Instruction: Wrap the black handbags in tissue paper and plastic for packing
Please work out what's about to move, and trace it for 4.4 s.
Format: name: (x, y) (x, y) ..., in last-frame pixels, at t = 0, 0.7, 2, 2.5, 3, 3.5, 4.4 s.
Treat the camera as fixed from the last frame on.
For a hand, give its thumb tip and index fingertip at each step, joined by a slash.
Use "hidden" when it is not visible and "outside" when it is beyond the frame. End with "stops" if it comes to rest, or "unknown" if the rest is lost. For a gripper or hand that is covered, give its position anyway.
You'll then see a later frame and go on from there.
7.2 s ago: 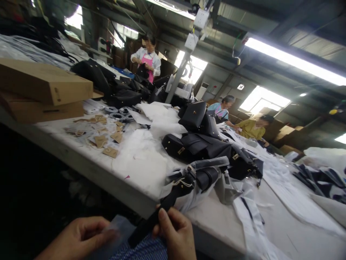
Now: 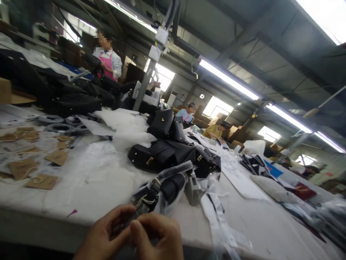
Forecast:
black handbag with buckled strap, partly wrapped in tissue: (165, 191) (159, 190) (169, 196) (168, 199) (169, 201) (170, 199) (169, 191)
clear plastic strap sleeve: (130, 225) (132, 230) (115, 251) (106, 251) (108, 249) (105, 246) (104, 244)
left hand: (140, 220)/(135, 212) (136, 219)/(138, 213) (140, 225)/(140, 214) (133, 225)/(129, 210) (133, 224)/(132, 209) (136, 216)/(129, 203) (136, 211)/(133, 202)

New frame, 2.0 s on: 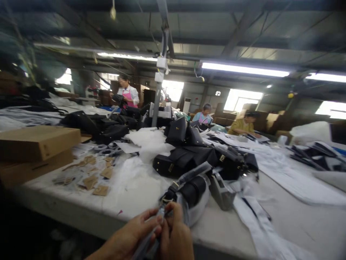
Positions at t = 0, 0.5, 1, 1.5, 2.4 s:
clear plastic strap sleeve: (150, 237) (144, 236) (145, 234) (143, 231) (141, 228)
left hand: (164, 217)/(166, 211) (160, 219)/(158, 209) (160, 217)/(159, 207) (160, 210)/(157, 202) (160, 206)/(160, 202)
right hand: (166, 216)/(164, 211) (167, 234)/(166, 235) (165, 239)/(160, 229) (166, 232)/(162, 219) (163, 210)/(159, 210)

